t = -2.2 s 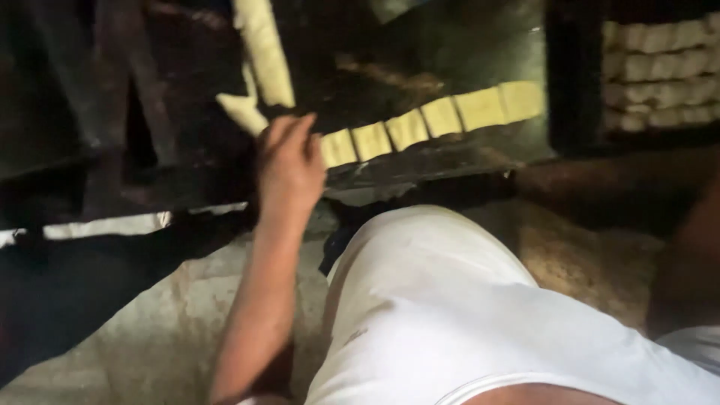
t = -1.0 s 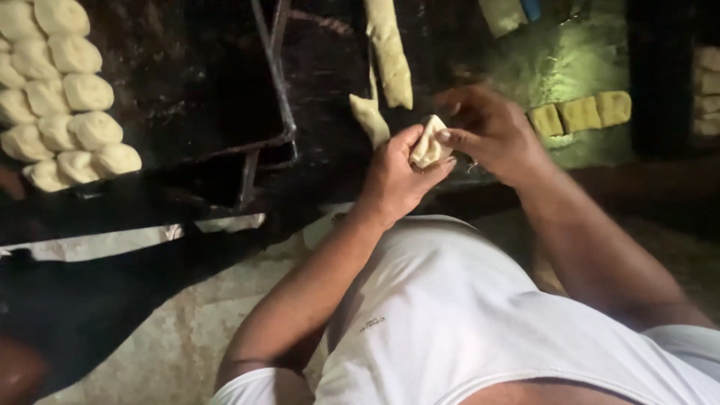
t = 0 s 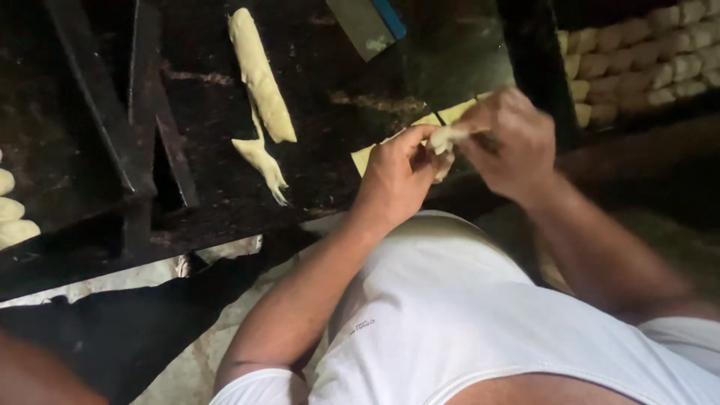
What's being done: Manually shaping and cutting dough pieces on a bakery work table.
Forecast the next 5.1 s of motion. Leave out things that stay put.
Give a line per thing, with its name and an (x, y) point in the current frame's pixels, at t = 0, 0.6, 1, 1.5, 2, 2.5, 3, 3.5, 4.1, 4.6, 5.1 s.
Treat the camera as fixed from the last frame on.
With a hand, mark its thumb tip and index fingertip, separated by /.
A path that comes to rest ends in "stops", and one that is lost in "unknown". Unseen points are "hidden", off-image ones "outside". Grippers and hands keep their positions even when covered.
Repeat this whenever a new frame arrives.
small dough square: (444, 144) (491, 143) (593, 1) hidden hidden hidden hidden hidden hidden hidden hidden
small dough square: (362, 160) (362, 160) (362, 160) (362, 160) (442, 181) (340, 133) (352, 180) (380, 173) (413, 143) (467, 152) hidden
left hand: (447, 157)/(440, 134) (483, 157)/(473, 127) (420, 155)/(413, 133) (339, 167)/(330, 153) (430, 183)/(428, 171) (350, 134)/(340, 125) (372, 190)/(338, 134) (378, 167)/(380, 149) (419, 155)/(430, 135) (447, 170)/(436, 123) (371, 166)/(365, 146)
right hand: (451, 139)/(458, 125) (506, 135)/(504, 115) (598, 2)/outside (586, 13)/outside (520, 69)/(502, 57) (362, 181)/(352, 166) (363, 162)/(359, 138) (395, 188)/(395, 176) (419, 190)/(424, 152) (474, 157)/(465, 138) (566, 24)/(571, 17)

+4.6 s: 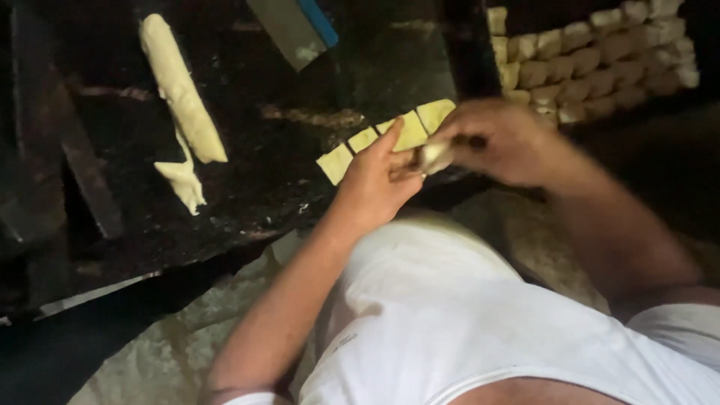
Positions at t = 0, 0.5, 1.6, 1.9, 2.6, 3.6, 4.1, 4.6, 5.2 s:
small dough square: (334, 163) (334, 163) (204, 176) (214, 181) (253, 200) (362, 154) hidden hidden hidden
small dough square: (362, 141) (362, 141) (362, 141) (362, 141) (362, 141) (362, 141) (362, 141) (362, 141) (220, 199)
left hand: (416, 174)/(404, 124) (338, 170)/(331, 149) (240, 148)/(227, 138) (261, 159)/(249, 146) (294, 170)/(300, 156) (371, 154)/(377, 148) (358, 157)/(351, 129) (343, 148)/(330, 124) (260, 181)/(242, 163)
right hand: (443, 161)/(433, 142) (538, 17)/(543, 8) (265, 186)/(242, 171) (308, 225)/(308, 217) (319, 198)/(313, 185) (378, 156)/(375, 143) unknown

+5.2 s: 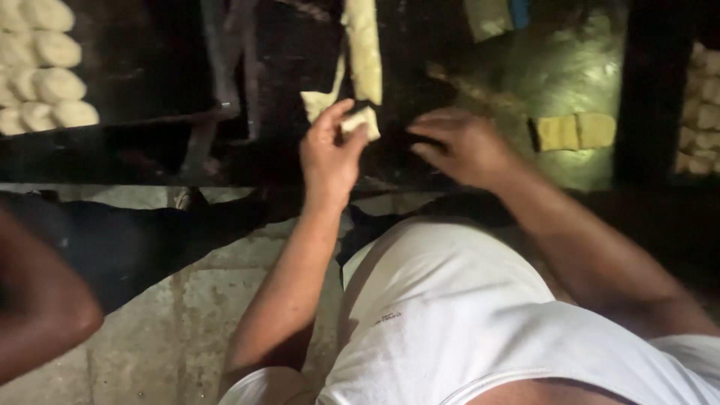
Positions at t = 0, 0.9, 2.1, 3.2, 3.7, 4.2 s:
small dough square: (361, 124) (308, 105) (423, 87) (412, 98) (590, 74) (671, 63)
ragged dough scrap: (318, 105) (375, 133) (280, 97) stops
left hand: (368, 129)/(356, 106) (360, 109)/(370, 97) (421, 130)/(414, 67) (412, 125)/(411, 110) (334, 122)/(315, 83) (321, 119)/(305, 74)
right hand: (420, 147)/(414, 125) (399, 138)/(386, 131) (444, 108)/(442, 102) (425, 125)/(417, 98) (666, 72)/(667, 60) (663, 73)/(677, 69)

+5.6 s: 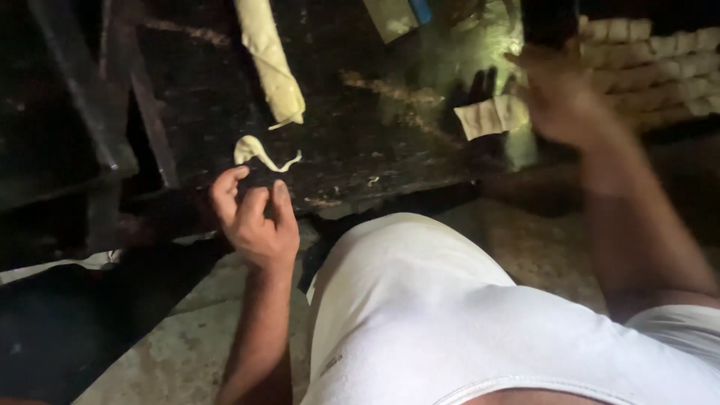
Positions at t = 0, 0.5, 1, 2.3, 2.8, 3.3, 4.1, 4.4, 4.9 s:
wide dough square: (479, 119) (389, 188) (368, 185) (530, 89) hidden hidden hidden hidden hidden
rounded dough end piece: (513, 111) (513, 111) (513, 111) (513, 111) (513, 111) (513, 111) (488, 141) (396, 157) (374, 166)
left hand: (276, 187)/(267, 185) (384, 199)/(364, 160) (360, 179)/(364, 171) (409, 151)/(403, 104) (374, 142)/(371, 122) (374, 149)/(381, 128) (397, 168)/(392, 142) (403, 151)/(410, 142) (403, 169)/(396, 158)
right hand: (517, 83)/(519, 58) (407, 176)/(392, 152) (393, 193)/(384, 176) (530, 126)/(520, 107) unknown

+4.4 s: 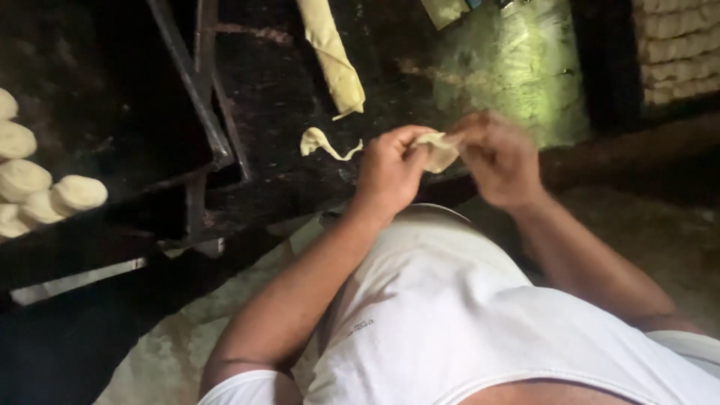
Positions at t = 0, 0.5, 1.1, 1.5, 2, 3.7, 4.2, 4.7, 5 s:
rounded dough end piece: (436, 151) (421, 158) (371, 186) (298, 164) (317, 153) hidden hidden hidden hidden
long dough log: (332, 51) (332, 51) (332, 51) (332, 51) (332, 51) (332, 51) (332, 51) (269, 64) (281, 114)
left hand: (431, 148)/(437, 139) (436, 165)/(428, 154) (395, 184)/(400, 156) (322, 149)/(309, 128) (333, 141)/(324, 128) (387, 150)/(387, 135) (320, 168)/(318, 148) (314, 151)/(301, 131) (321, 123)/(287, 87)
right hand: (458, 149)/(446, 137) (447, 143)/(439, 128) (413, 215)/(407, 178) (357, 178)/(346, 148) (400, 186)/(391, 183) unknown

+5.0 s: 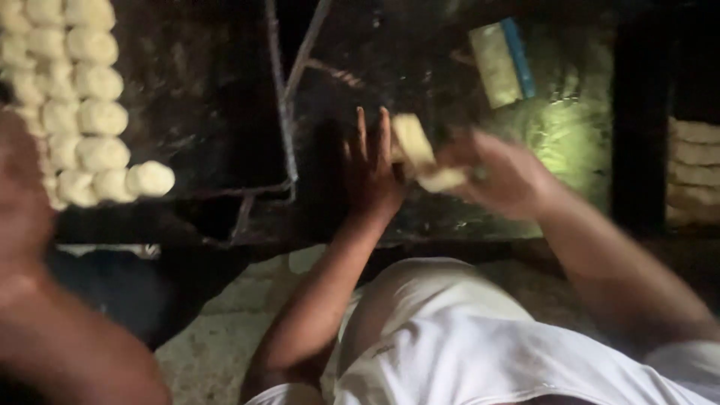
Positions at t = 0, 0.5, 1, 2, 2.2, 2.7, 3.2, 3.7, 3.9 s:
long dough log: (422, 158) (540, 167) (551, 167) (532, 208) (544, 208) (563, 185) stops
blue-handled dough scraper: (502, 63) (502, 63) (502, 63) (502, 63) (502, 63) (532, 50) (577, 125) (578, 169) (604, 162)
left hand: (404, 158)/(385, 119) (460, 186)/(459, 162) (461, 173)/(458, 164) (446, 192)/(444, 182) (442, 186)/(446, 174) (473, 193)/(472, 175) (483, 184)/(474, 181) (483, 178)/(480, 169) (487, 174)/(482, 167)
right hand: (456, 177)/(456, 142) (558, 183)/(575, 154) (517, 190)/(544, 158) (460, 229)/(471, 192) (451, 239)/(459, 202) (523, 87)/(562, 54) (550, 114)/(551, 91) (565, 156)/(567, 143) (592, 150)/(600, 137)

